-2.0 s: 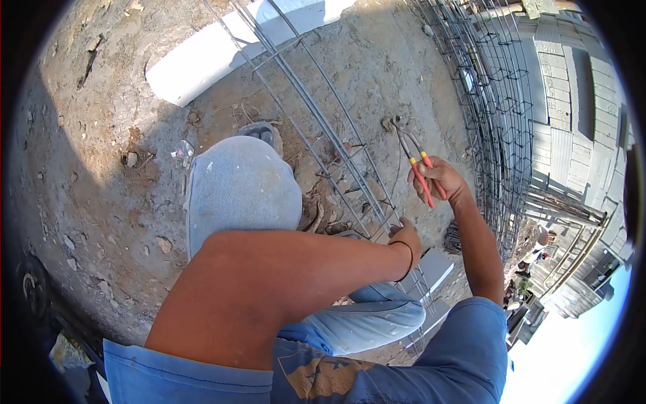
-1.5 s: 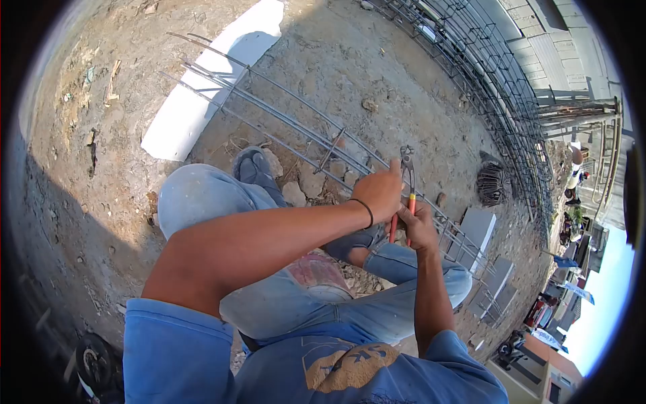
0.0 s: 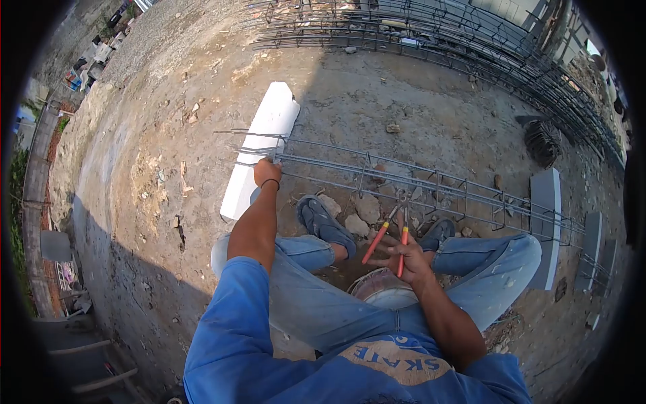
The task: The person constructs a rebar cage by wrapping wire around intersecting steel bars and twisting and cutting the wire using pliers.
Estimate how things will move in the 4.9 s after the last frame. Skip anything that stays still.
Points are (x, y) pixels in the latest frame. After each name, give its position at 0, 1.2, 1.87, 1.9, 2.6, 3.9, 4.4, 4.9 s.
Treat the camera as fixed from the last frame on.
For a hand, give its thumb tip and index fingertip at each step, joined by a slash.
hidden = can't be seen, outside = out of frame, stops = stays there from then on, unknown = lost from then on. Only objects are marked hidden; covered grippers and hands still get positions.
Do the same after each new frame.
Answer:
pliers with red and yellow handles: (395, 228) (387, 227) (387, 228) (387, 228) (381, 227) (449, 189) stops
piece of thin tie wire: hidden hidden hidden hidden hidden hidden (438, 209) (419, 214)
left hand: (279, 166)/(271, 163) (295, 167)/(287, 165) (298, 164)/(291, 160) (298, 163)/(292, 158) (298, 158)/(295, 161) (365, 122)/(368, 127) (438, 211)/(442, 219) (421, 216)/(426, 218)
right hand: (392, 252)/(398, 215) (382, 249)/(384, 223) (383, 252)/(382, 225) (383, 252)/(382, 225) (378, 246)/(377, 230) (454, 201)/(462, 195) (453, 214)/(440, 203) (421, 207)/(421, 208)

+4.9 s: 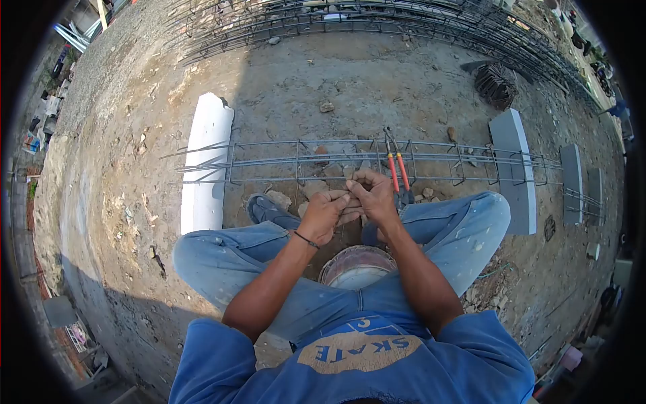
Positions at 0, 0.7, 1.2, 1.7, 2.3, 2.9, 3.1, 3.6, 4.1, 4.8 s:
piece of thin tie wire: (348, 192) (311, 206) (318, 197) (324, 198) (218, 199) (237, 218) (234, 207) (232, 180) (225, 186) (227, 185)
left hand: (349, 194)/(358, 195) (314, 195)/(320, 194) (306, 189)/(311, 191) (320, 197)/(320, 192) (200, 207)/(204, 198) (235, 219)/(239, 215) (229, 206)/(232, 204) (226, 183)/(229, 180) (229, 186)/(230, 183) (231, 185)/(231, 183)
right hand: (349, 184)/(350, 185) (318, 215)/(312, 204) (330, 196)/(325, 197) (329, 200)/(327, 200) (218, 198)/(213, 200) (235, 215)/(232, 213) (228, 207)/(225, 204) (231, 172)/(231, 168) (219, 183)/(220, 180) (229, 183)/(224, 182)

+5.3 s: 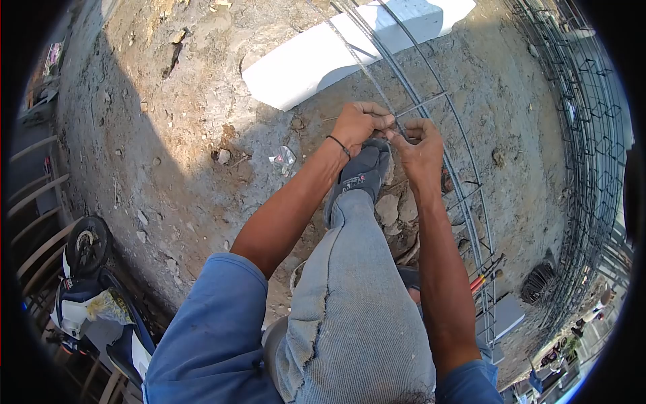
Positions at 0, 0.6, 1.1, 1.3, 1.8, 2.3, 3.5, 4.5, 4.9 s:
right hand: (395, 131)/(406, 129) (395, 125)/(406, 124) (413, 127)/(410, 120) (410, 122)/(410, 117) (397, 127)/(398, 120) (385, 150)/(391, 127) (408, 147)/(410, 135) (473, 279)/(486, 284) (471, 280)/(482, 283)

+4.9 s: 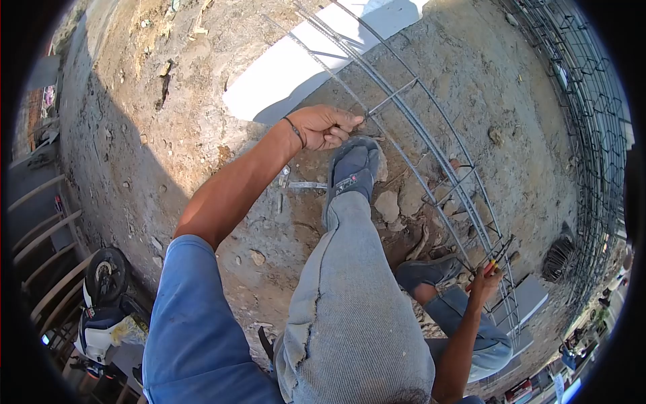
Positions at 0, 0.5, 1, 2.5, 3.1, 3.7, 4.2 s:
pliers with red and yellow handles: (494, 263) (505, 264) (300, 163) (307, 168) (309, 171) (311, 200) (320, 175)
left hand: (357, 114)/(361, 125) (357, 126)/(352, 120) (307, 152)/(307, 135) (316, 163)/(322, 162) (311, 144)/(325, 149) (370, 148)/(347, 153) (376, 134)/(364, 148)
right hand: (483, 266)/(495, 268) (495, 261)/(491, 259) (309, 165)/(302, 152) (321, 174)/(314, 160) (332, 167)/(333, 181) (315, 179)/(318, 185) (334, 179)/(334, 192)

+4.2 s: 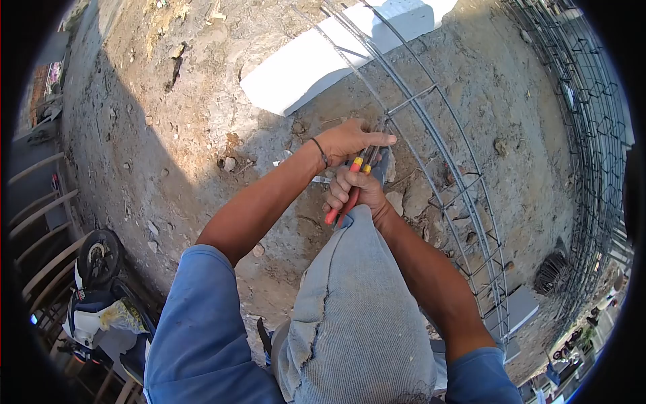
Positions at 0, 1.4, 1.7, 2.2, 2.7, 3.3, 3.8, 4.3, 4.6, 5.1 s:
pliers with red and yellow handles: (361, 166) (343, 192) (360, 166) (376, 126) (346, 165) (463, 207) (484, 247) (476, 257) stops
piece of thin tie wire: (387, 117) (384, 118) (384, 115) (382, 117) (346, 116) (399, 82) (414, 110) (439, 139) (450, 129) (440, 91)
left hand: (395, 134)/(381, 146) (390, 139)/(373, 149) (388, 145)/(374, 151) (379, 141)/(363, 142) (343, 133)/(356, 132) (395, 63)/(416, 68) (419, 95)/(439, 99) (434, 116)/(450, 121) (454, 136)/(461, 153) (433, 81)/(450, 93)
right hand: (352, 174)/(350, 187) (328, 181)/(332, 173) (333, 175)/(335, 177) (323, 168)/(322, 161) (320, 190)/(320, 186) (437, 210)/(431, 193) (471, 251)/(495, 243) (429, 158)/(438, 146) (454, 154)/(446, 152) (448, 83)/(446, 93)

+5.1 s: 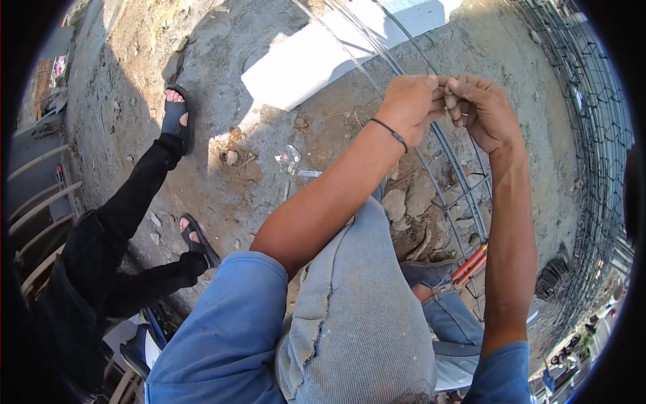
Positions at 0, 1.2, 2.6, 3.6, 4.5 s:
piece of thin tie wire: (445, 88) (446, 73) (438, 62) (452, 78) (452, 85)
left hand: (438, 77)/(455, 91) (439, 78)/(437, 75) (443, 82)/(440, 81) (448, 82)/(443, 75) (446, 79)/(438, 78)
right hand: (453, 80)/(451, 91) (453, 73)/(451, 72) (439, 59)/(435, 55) (462, 67)/(459, 71) (460, 94)/(461, 89)

